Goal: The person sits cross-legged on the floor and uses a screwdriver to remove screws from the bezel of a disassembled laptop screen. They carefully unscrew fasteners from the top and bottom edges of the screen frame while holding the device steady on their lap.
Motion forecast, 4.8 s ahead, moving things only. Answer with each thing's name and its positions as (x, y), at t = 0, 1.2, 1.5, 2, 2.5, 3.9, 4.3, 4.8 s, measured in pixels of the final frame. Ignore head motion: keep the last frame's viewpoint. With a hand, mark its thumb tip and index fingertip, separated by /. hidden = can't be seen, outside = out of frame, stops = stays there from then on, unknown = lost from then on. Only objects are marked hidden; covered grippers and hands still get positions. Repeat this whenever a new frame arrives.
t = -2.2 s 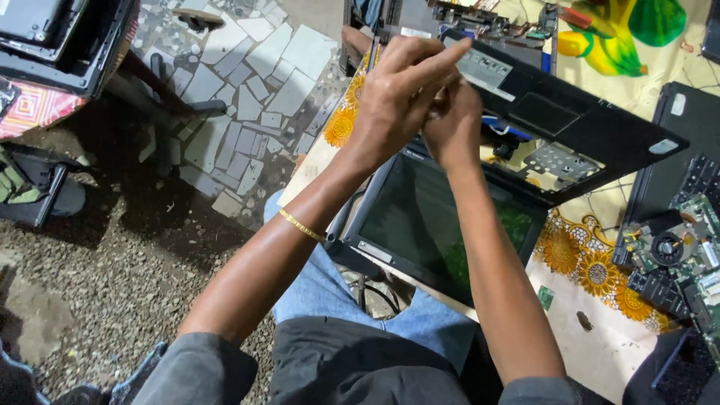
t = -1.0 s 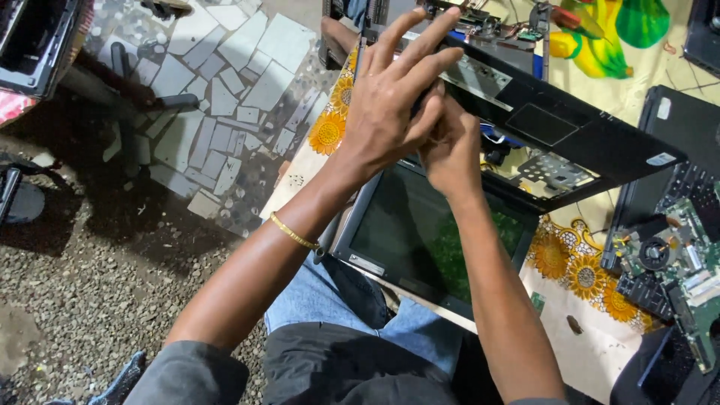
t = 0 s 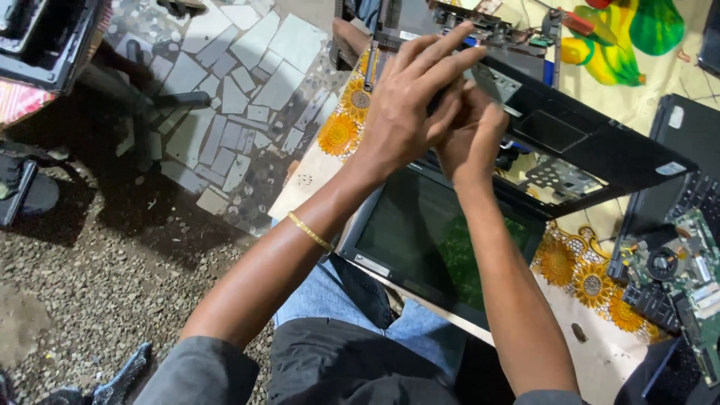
blue-handled screwdriver: (436, 101) (307, 198) (281, 231) (251, 245) (363, 315) (382, 326) (376, 296) (375, 290)
left hand: (463, 88)/(482, 51) (311, 184)/(270, 162) (270, 216)/(241, 211) (226, 233)/(202, 234) (349, 312)/(297, 282) (390, 331)/(340, 308) (386, 310)/(376, 277) (387, 304)/(377, 274)
right hand: (465, 84)/(444, 89) (599, 316)/(599, 315) (586, 301)/(591, 292) (546, 282)/(547, 281) (509, 290)/(494, 298) (479, 279)/(449, 281) (442, 261)/(438, 261) (446, 261)/(441, 262)

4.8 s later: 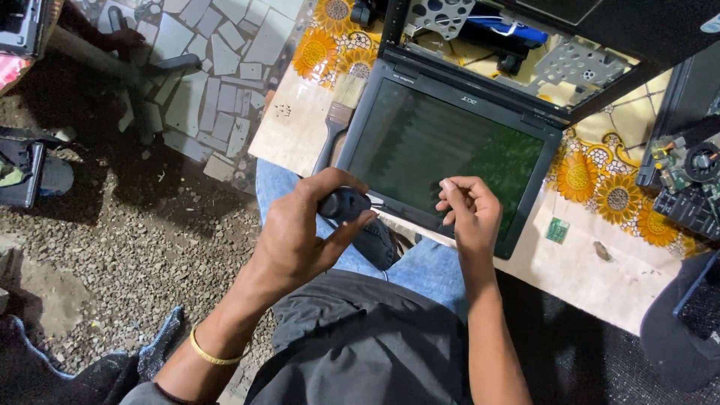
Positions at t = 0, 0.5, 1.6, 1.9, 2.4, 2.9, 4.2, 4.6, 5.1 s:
blue-handled screwdriver: (354, 206) (367, 217) hidden hidden hidden hidden hidden hidden hidden
left hand: (370, 221)/(355, 186) (380, 225)/(404, 181) (417, 212)/(436, 177) (424, 219)/(435, 186) (423, 207)/(444, 169) (439, 216)/(460, 175) (441, 211)/(455, 175) (441, 223)/(456, 198) (433, 223)/(462, 198)
right hand: (447, 183)/(442, 186) (429, 196)/(425, 183) (394, 208)/(406, 178) (398, 213)/(402, 167) (405, 214)/(410, 185) (404, 223)/(401, 167) (411, 189)/(420, 180) (403, 214)/(416, 171) (416, 189)/(428, 177)

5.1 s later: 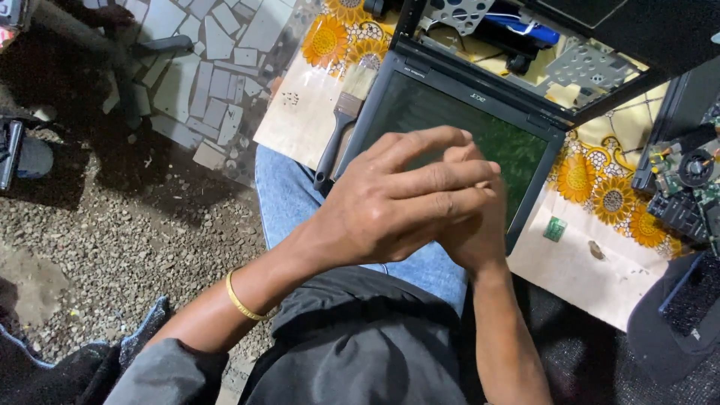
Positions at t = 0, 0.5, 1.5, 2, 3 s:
left hand: (458, 216)/(487, 193) (453, 205)/(476, 191) (448, 226)/(479, 197) (461, 217)/(497, 199) (450, 198)/(478, 154)
right hand: (429, 184)/(441, 172) (423, 218)/(429, 208) (431, 199)/(433, 204) (413, 219)/(413, 200) (413, 173)/(417, 172)

